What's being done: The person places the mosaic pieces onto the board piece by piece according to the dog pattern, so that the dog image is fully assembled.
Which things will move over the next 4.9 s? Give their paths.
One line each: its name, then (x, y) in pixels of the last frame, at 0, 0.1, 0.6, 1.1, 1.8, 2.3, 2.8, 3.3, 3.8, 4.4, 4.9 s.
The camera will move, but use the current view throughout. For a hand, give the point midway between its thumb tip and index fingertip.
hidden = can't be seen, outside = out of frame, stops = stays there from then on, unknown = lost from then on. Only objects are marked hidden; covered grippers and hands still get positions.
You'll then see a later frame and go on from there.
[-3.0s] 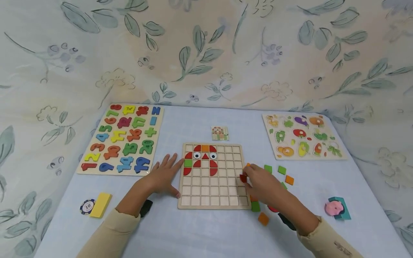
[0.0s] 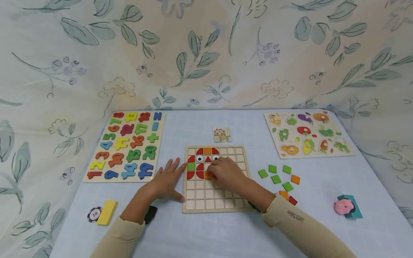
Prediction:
green square tile: (263, 173) (263, 173) (263, 173) (263, 173) (225, 179) (209, 185) stops
green square tile: (272, 169) (272, 169) (272, 169) (272, 169) (272, 169) (272, 169) (272, 169) (270, 168) (257, 168) (208, 194) (209, 192)
right hand: (211, 176) (211, 176) (223, 172) (265, 175) (229, 181) (211, 187) (216, 183) (271, 169) (256, 172) (211, 196) (222, 187)

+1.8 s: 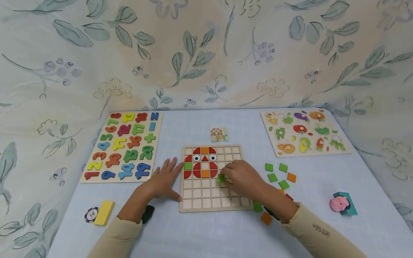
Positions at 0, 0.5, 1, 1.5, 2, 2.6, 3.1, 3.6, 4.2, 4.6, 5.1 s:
green square tile: (221, 178) (205, 184) stops
green square tile: (269, 167) (269, 167) (269, 167) (266, 168) (253, 167) (204, 193) stops
green square tile: (272, 177) (272, 177) (272, 177) (272, 177) (272, 177) (272, 177) (272, 177) (267, 177) (214, 198) (205, 202) (206, 201)
right hand: (225, 180) (207, 187) (212, 183) (267, 168) (252, 171) (208, 196) (218, 186) (275, 183) (217, 200) (208, 205) (230, 194)

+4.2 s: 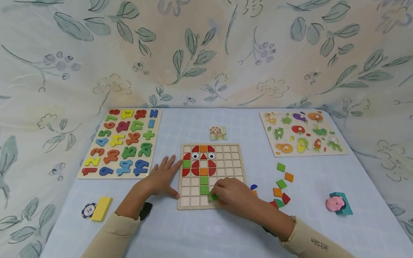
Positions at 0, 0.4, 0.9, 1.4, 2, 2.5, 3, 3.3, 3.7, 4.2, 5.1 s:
green square tile: (213, 196) (204, 201) stops
orange square tile: (254, 193) (254, 193) (254, 194) (254, 195) (228, 184) (213, 180) stops
orange square tile: (277, 192) (277, 192) (277, 192) (277, 192) (277, 192) (277, 192) (277, 192) (277, 192) (277, 192) (259, 190) (223, 187)
right hand: (217, 198) (207, 203) (230, 193) (257, 195) (230, 187) (215, 182) (214, 182) (214, 181) (214, 182) (260, 185) (224, 191)

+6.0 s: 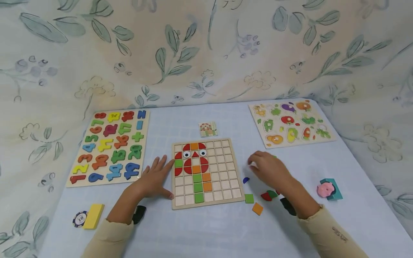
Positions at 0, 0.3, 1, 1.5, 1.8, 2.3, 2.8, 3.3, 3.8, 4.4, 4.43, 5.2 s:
orange square tile: (280, 169) (280, 169) (226, 175) (216, 177) stops
orange square tile: (257, 209) (257, 209) (257, 209) (257, 209) (257, 209) (257, 209) (250, 201) (216, 188) stops
right hand: (250, 169) (281, 172) (228, 178) (216, 181) (236, 180) (257, 214) (249, 207) (217, 191) (217, 189) (226, 189) (229, 188) (269, 196)

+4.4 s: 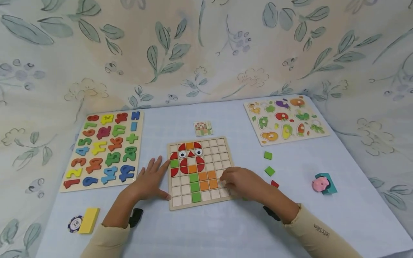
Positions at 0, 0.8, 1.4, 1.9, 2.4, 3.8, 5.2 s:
dark green quarter-circle tile: (267, 190) (267, 190) (220, 174) stops
green square tile: (270, 171) (270, 171) (270, 171) (270, 171) (270, 170) (222, 182) (222, 182)
green square tile: (268, 156) (268, 156) (268, 156) (268, 156) (268, 156) (267, 157) (225, 192)
right hand: (225, 186) (265, 192) (220, 174) (232, 169) (268, 174) (270, 161) (265, 183)

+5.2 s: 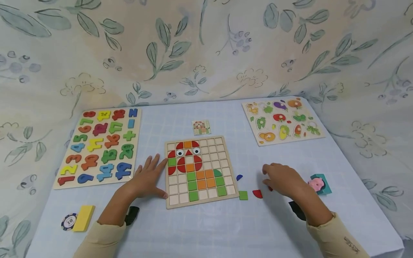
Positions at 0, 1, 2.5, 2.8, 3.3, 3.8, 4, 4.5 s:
red quarter-circle tile: hidden (225, 155) (204, 150) stops
green square tile: (243, 195) (243, 195) (243, 195) (243, 195) (243, 195) (245, 195) (240, 176) (207, 158)
right hand: (262, 183) (225, 157) (207, 151) (208, 150) (241, 170) (247, 197) (240, 181) (208, 160)

